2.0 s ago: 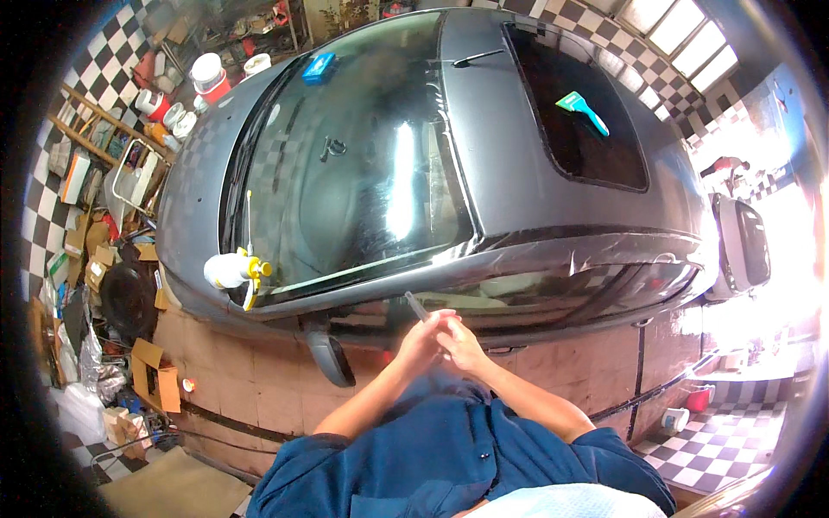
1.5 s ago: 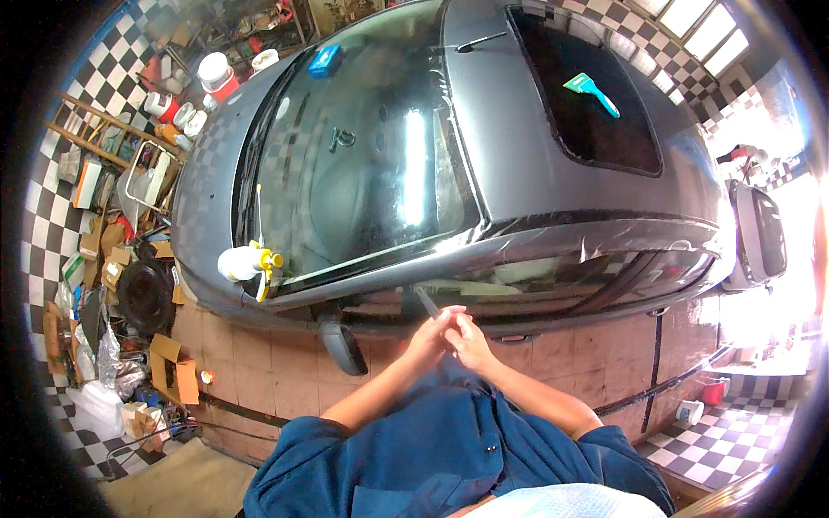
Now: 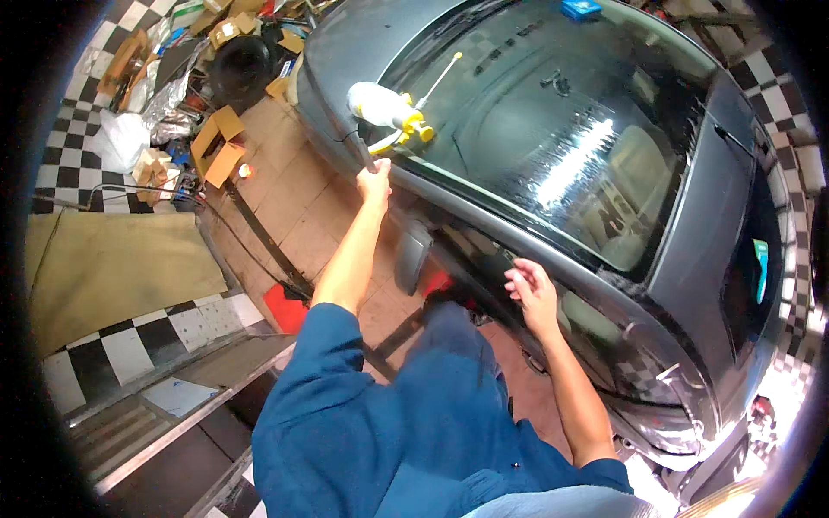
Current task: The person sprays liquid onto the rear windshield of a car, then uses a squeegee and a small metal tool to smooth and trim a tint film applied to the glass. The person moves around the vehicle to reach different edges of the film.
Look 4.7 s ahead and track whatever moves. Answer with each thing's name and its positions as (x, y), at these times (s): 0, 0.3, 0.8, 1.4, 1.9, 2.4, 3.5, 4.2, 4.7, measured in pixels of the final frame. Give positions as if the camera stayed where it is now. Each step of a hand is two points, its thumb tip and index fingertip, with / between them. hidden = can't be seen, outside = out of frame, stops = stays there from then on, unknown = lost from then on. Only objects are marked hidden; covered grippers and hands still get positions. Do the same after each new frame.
slim metal utility knife: (365, 155) (368, 139) (357, 100) (591, 283) (570, 247) (579, 258) (511, 246) (504, 248) (494, 253)
white and yellow pump spray bottle: (387, 110) (387, 110) (378, 105) (640, 265) (721, 310) (703, 311) (708, 282) (708, 264) (718, 252)
left hand: (388, 159)/(387, 162) (379, 157)/(369, 137) (377, 116)/(369, 115) (594, 332)/(608, 298) (589, 260)/(579, 268) (595, 278)/(586, 278) (522, 264)/(514, 266) (514, 268)/(508, 270) (503, 271)/(497, 272)
right hand: (516, 275)/(516, 262) (431, 196)/(432, 191) (413, 160)/(416, 157) (673, 258)/(644, 248) (778, 328)/(762, 314) (766, 316)/(752, 306) (778, 288)/(764, 281) (785, 274)/(774, 263) (795, 274)/(786, 265)

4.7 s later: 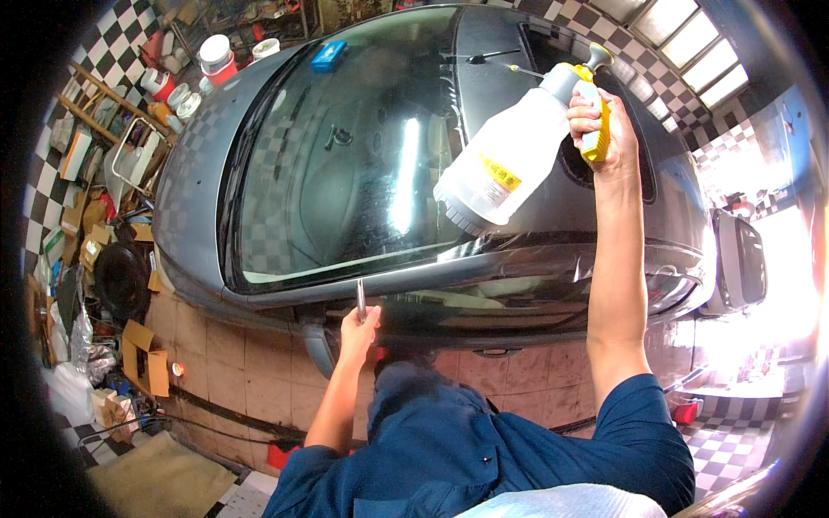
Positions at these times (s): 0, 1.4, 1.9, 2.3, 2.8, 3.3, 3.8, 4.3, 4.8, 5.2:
slim metal utility knife: (361, 302) (364, 304) (364, 307) (360, 311) (359, 313) (340, 338) (329, 392) (327, 403) (301, 339) (292, 282)
white and yellow pump spray bottle: (513, 150) (506, 152) (513, 150) (514, 148) (505, 151) (344, 175) (225, 210) (234, 219) (236, 219) (232, 247)
left hand: (377, 309)/(376, 312) (381, 311)/(379, 317) (380, 314)/(378, 318) (377, 317)/(375, 321) (376, 320)/(374, 323) (352, 341)/(358, 349) (339, 387)/(345, 390) (330, 400)/(341, 395) (300, 336)/(315, 329) (297, 275)/(303, 266)
right hand: (600, 88)/(582, 93) (584, 83)/(567, 90) (594, 83)/(577, 88) (595, 81)/(578, 86) (584, 80)/(568, 87) (382, 47)/(381, 70) (238, 191)/(235, 179) (251, 220)/(256, 214) (253, 222)/(255, 224) (284, 216)/(295, 207)

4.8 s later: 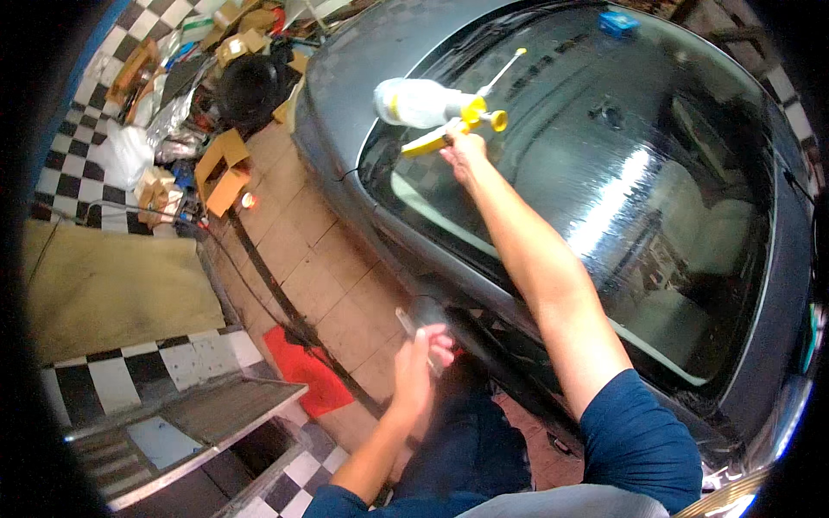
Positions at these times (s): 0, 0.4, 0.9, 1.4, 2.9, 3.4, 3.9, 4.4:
slim metal utility knife: (413, 333) (463, 252) (426, 171) (572, 207) (782, 179) (816, 240) hidden hidden
white and yellow pump spray bottle: (427, 105) (398, 135) stops
left hand: (416, 331)/(442, 330) (480, 251)/(491, 240) (437, 173)/(464, 173) (577, 203)/(594, 200) (740, 208)/(733, 176) stops
right hand: (446, 124)/(446, 130) (503, 150)/(518, 148) (520, 241)/(533, 210) (588, 242)/(576, 243) (786, 189)/(785, 187) (813, 255)/(810, 247) unknown

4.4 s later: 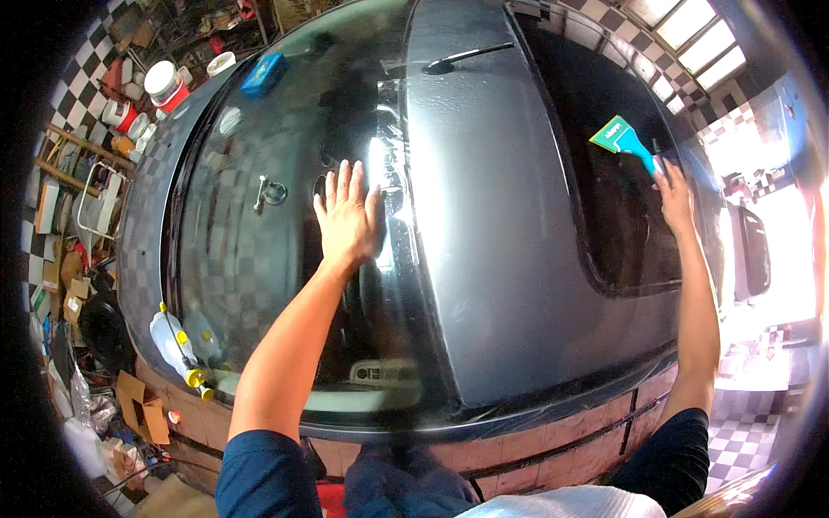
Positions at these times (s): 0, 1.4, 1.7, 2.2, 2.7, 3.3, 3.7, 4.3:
slim metal utility knife: (661, 161) (527, 43) (541, 41) (532, 44) (507, 70) (501, 76) (450, 87) (397, 77)
teal-handled squeegee: (628, 142) (484, 63) (492, 61) (485, 62) (472, 72) (466, 75) (439, 86) (441, 80)
right hand: (657, 171)/(658, 160) (518, 52)/(516, 47) (529, 51)/(526, 46) (523, 52)/(525, 40) (506, 76)/(509, 67) (498, 89)/(507, 80) (460, 101)/(469, 91) (414, 94)/(433, 81)

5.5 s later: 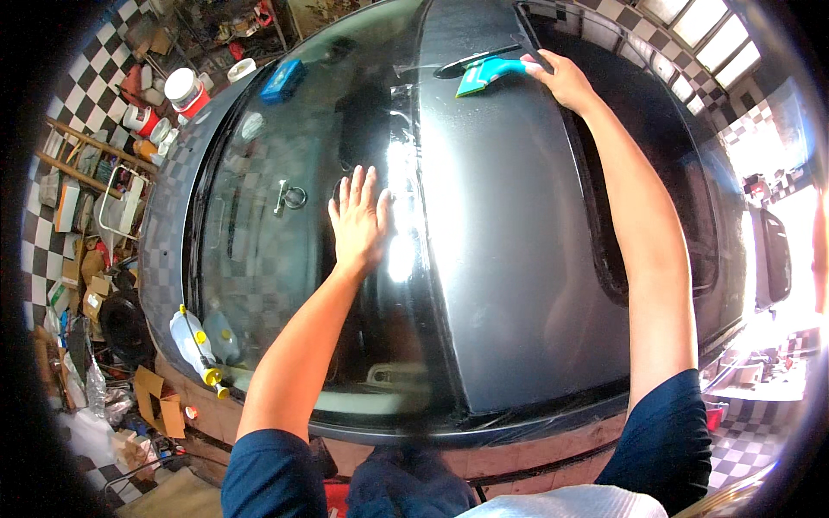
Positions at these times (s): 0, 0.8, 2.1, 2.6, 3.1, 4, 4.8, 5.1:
slim metal utility knife: (539, 60) (531, 49) (678, 230) (669, 255) (683, 247) (584, 481) (630, 116) (630, 98)
teal-handled squeegee: (494, 71) (491, 66) (614, 111) (614, 111) (614, 111) (614, 111) (604, 103) (609, 76)
right hand: (525, 67)/(530, 50) (523, 57)/(529, 39) (676, 225)/(681, 221) (670, 258)/(676, 248) (677, 253)/(684, 251) (573, 477)/(574, 478) (627, 128)/(633, 117) (624, 104)/(630, 109)

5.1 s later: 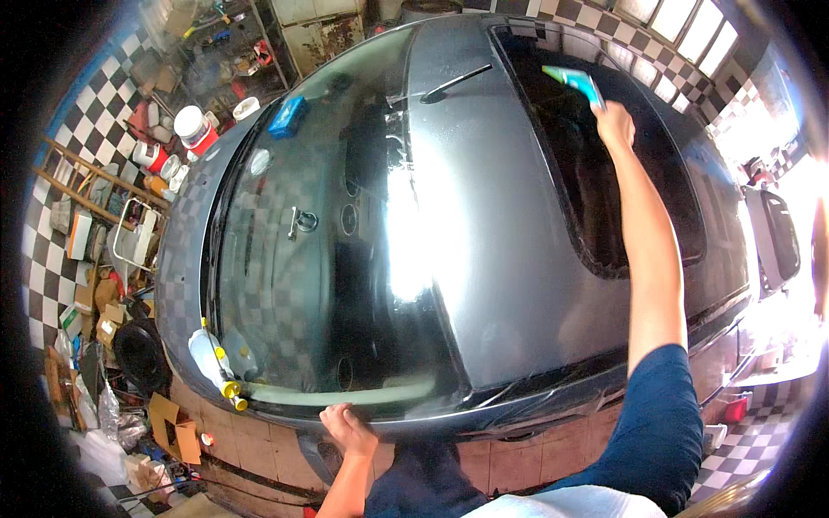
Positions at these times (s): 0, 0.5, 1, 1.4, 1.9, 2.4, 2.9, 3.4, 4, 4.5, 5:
slim metal utility knife: (600, 100) (653, 222) outside outside outside (517, 513) (546, 495) (576, 475) (631, 450) (662, 432) (663, 471)
teal-handled squeegee: (579, 83) (544, 63) (544, 63) (544, 63) (544, 63) (544, 63) (544, 63) (544, 63) hidden hidden hidden
left hand: (349, 410)/(351, 406) (348, 406)/(350, 401) (350, 398)/(350, 393) (345, 391)/(343, 387) (334, 384)/(332, 378) (338, 387)/(320, 367) (461, 464)/(455, 462) (509, 476)/(505, 480) (566, 427)/(559, 430) (629, 418)/(622, 423) (676, 381)/(670, 382)
right hand: (594, 106)/(601, 110) (643, 234)/(637, 248) outside outside outside outside outside (571, 479)/(571, 482) (611, 495)/(610, 496) (660, 438)/(658, 437) (663, 472)/(662, 471)

